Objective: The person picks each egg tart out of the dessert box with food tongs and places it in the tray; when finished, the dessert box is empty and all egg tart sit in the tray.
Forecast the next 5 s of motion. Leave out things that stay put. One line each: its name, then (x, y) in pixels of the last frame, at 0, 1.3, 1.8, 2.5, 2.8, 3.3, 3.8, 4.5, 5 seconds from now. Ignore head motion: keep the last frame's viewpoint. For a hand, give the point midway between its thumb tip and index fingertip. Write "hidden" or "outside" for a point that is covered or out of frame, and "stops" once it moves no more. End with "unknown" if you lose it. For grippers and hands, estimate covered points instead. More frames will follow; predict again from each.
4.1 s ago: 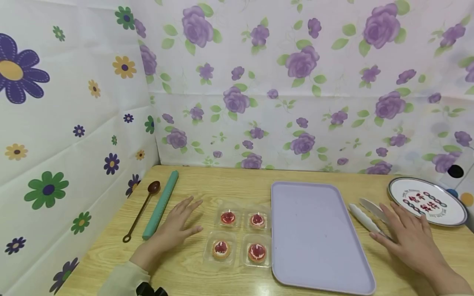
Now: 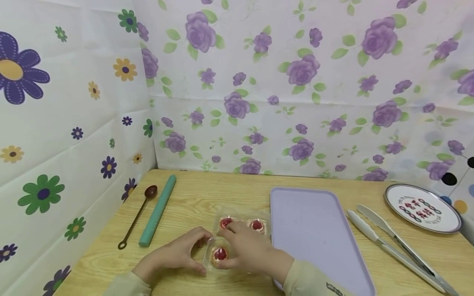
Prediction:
clear plastic dessert box lid: (219, 254) (219, 252) (219, 252) (220, 247) (224, 240) (229, 236) (229, 238) (233, 242) (229, 246)
left hand: (209, 252) (210, 252) (211, 252) (210, 250) (210, 248) (217, 236) (228, 235) (231, 241) (226, 242)
right hand: (215, 246) (210, 245) (207, 247) (213, 241) (223, 233) (234, 228) (237, 232) (240, 236) (237, 239)

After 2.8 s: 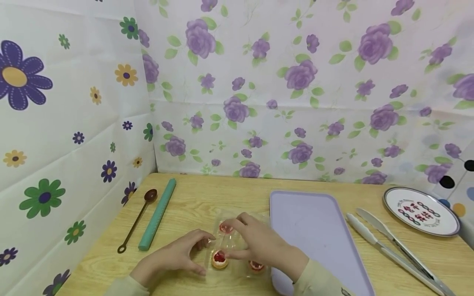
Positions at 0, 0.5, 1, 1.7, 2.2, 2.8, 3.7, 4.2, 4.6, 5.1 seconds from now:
clear plastic dessert box lid: (224, 243) (228, 238) (228, 241) (232, 245) (228, 249) (225, 269) (211, 287) (208, 290) stops
left hand: (210, 251) (216, 240) (227, 238) (230, 244) (225, 245) (217, 264) (207, 281) (204, 284) stops
right hand: (222, 236) (233, 231) (236, 235) (239, 239) (236, 242) (229, 265) (217, 283) stops

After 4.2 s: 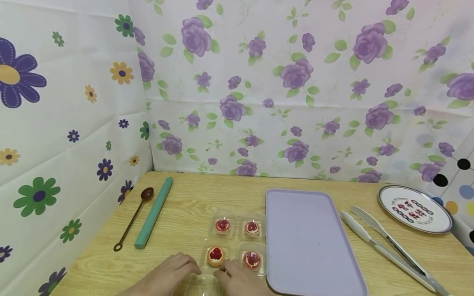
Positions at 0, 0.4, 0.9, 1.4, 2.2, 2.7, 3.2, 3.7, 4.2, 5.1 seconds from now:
left hand: (199, 281) (199, 283) (199, 281) (204, 269) (229, 246) (235, 250) (239, 254) stops
right hand: (210, 283) (211, 284) (211, 282) (219, 271) (240, 245) (246, 245) (244, 249) (241, 253) (241, 248) (245, 242)

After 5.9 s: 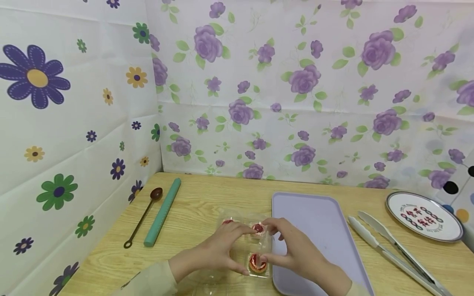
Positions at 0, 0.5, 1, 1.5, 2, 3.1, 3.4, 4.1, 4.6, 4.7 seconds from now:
clear plastic dessert box lid: (258, 247) (259, 246) (258, 249) (258, 257) (256, 272) (255, 287) (255, 287) (255, 283) stops
left hand: (251, 249) (253, 249) (250, 248) (246, 253) (245, 268) (247, 284) (246, 285) (244, 281) (231, 253) (227, 241)
right hand: (258, 237) (258, 238) (261, 241) (263, 250) (262, 266) (259, 290) (259, 287) (262, 286) (265, 267) (265, 258)

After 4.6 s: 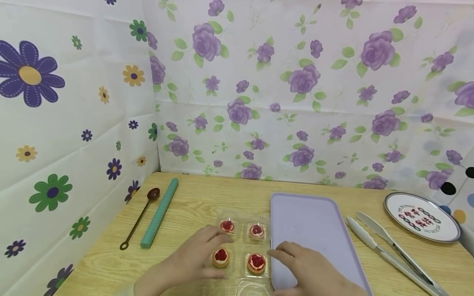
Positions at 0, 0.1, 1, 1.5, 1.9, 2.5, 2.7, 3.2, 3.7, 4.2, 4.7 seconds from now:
clear plastic dessert box lid: (227, 226) (227, 226) (227, 226) (227, 226) (227, 226) (226, 226) (226, 224) (227, 217) (231, 212) (234, 209) (237, 209)
left hand: (229, 255) (225, 243) (215, 215) (216, 218) (219, 220) (219, 222) (219, 221) (219, 220) (219, 219) (225, 216) (231, 213)
right hand: (264, 269) (263, 260) (252, 212) (236, 207) (227, 211) (222, 218) (222, 219) (220, 212) (225, 208) (233, 204) (237, 204)

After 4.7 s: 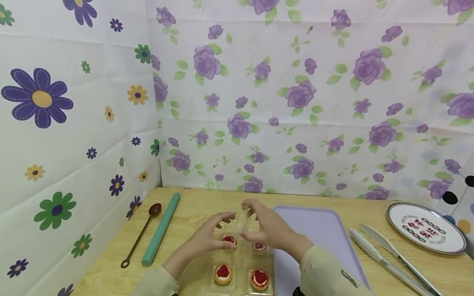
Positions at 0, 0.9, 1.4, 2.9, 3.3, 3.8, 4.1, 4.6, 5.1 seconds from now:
clear plastic dessert box lid: (238, 221) (234, 212) (236, 208) (233, 213) stops
left hand: (232, 226) (225, 211) (227, 205) (224, 207) (228, 207) (240, 221) (243, 233) (246, 239) (246, 239)
right hand: (238, 216) (237, 207) (240, 206) (240, 209) (244, 209) (248, 221) (249, 226) (250, 235) (250, 237)

